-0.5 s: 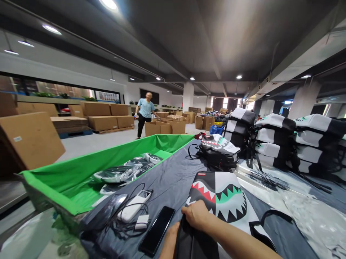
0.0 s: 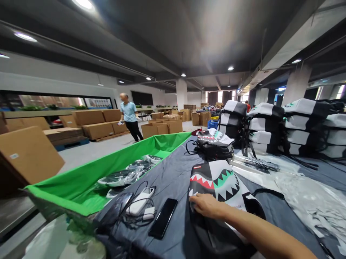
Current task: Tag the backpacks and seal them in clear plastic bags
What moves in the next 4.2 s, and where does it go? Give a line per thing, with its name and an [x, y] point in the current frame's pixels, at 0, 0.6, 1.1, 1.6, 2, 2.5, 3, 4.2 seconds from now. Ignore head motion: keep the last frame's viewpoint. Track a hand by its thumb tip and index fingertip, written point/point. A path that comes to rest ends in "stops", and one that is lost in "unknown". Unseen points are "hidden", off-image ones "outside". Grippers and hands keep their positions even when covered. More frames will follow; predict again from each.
black and white shark-mouth backpack: [219, 205] [226, 212] [232, 224] [215, 220] [219, 228] [227, 226] [224, 226] [217, 213]
right hand: [197, 207]/[193, 204] outside/[228, 256] [290, 255]/[287, 257] [253, 216]/[255, 223] [258, 214]/[260, 221] outside outside outside

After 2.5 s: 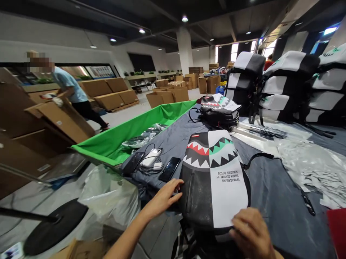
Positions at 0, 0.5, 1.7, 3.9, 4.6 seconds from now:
black and white shark-mouth backpack: [214, 180] [214, 179] [210, 170] [206, 165] [206, 165]
translucent white wrapping sheet: hidden hidden hidden outside [331, 242]
left hand: [181, 191]/[185, 184] [187, 181]/[190, 183] [241, 217]/[238, 212] unknown
right hand: [236, 221]/[233, 218] [219, 230]/[218, 221] [242, 215]/[238, 206] outside outside

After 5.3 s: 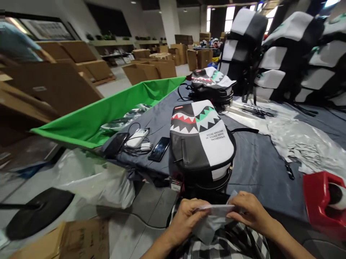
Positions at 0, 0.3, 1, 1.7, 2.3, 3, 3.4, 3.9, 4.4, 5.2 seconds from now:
black and white shark-mouth backpack: [201, 144] [201, 144] [201, 144] [201, 144] [200, 144] [201, 146] [199, 147] [200, 132] [214, 137] [208, 133]
translucent white wrapping sheet: [215, 217] [211, 207] [218, 205] [229, 191] [223, 182] [217, 194] [215, 192] [207, 176] [223, 137] [213, 168]
left hand: [211, 208]/[215, 211] [191, 182]/[188, 181] [209, 190]/[210, 188] [205, 191]/[211, 191] [205, 191]/[214, 185] [201, 195]/[206, 191] [203, 195]/[205, 193] [202, 185]/[194, 170] [203, 138]/[196, 144] [195, 165]/[194, 169]
right hand: [225, 212]/[227, 210] [220, 191]/[221, 191] [226, 190]/[229, 193] [248, 174]/[243, 178] [231, 163]/[234, 169] [230, 188]/[228, 188] [225, 188]/[224, 185] [223, 176]/[228, 161] [244, 138]/[247, 143] [234, 168]/[232, 169]

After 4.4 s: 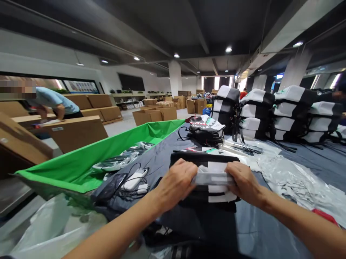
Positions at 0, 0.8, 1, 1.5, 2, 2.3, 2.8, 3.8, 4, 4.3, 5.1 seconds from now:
translucent white wrapping sheet: [211, 177] [207, 205] [205, 205] [205, 214] [201, 222] [202, 225] [208, 222] [203, 224] [204, 224] [204, 225] [202, 234]
left hand: [197, 178]/[192, 183] [191, 203]/[190, 209] [185, 200]/[190, 206] [187, 212]/[190, 219] [189, 217]/[191, 212] [192, 220]/[192, 221] [196, 224]/[196, 228] [189, 226]/[190, 227] [188, 228]/[188, 232] [187, 228]/[188, 233] [186, 240]/[189, 242]
right hand: [225, 177]/[227, 181] [223, 204]/[223, 206] [220, 204]/[221, 209] [219, 213]/[215, 216] [211, 216]/[207, 212] [212, 216]/[212, 220] [216, 218]/[218, 219] [216, 220]/[218, 223] [215, 214]/[214, 218] [209, 212]/[212, 213] [221, 231]/[222, 233]

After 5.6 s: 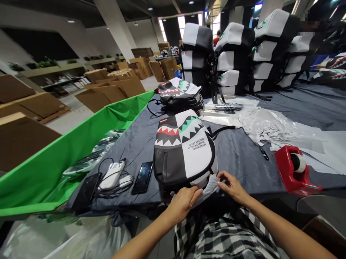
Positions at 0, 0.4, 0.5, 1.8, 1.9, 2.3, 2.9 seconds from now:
black and white shark-mouth backpack: [185, 153] [185, 152] [185, 153] [194, 145] [195, 145] [195, 146] [186, 143]
translucent white wrapping sheet: [208, 189] [208, 186] [208, 186] [217, 172] [218, 174] [223, 172] [221, 165]
left hand: [201, 189]/[198, 199] [205, 197]/[201, 206] [206, 196]/[201, 205] [218, 166]/[218, 184] [220, 163]/[220, 185] [223, 180]/[220, 189] [218, 179]/[216, 174]
right hand: [217, 181]/[219, 180] [215, 171]/[216, 176] [217, 171]/[219, 174] [215, 183]/[210, 178] [217, 179]/[212, 176] [228, 182]/[231, 164] [302, 177]/[299, 176]

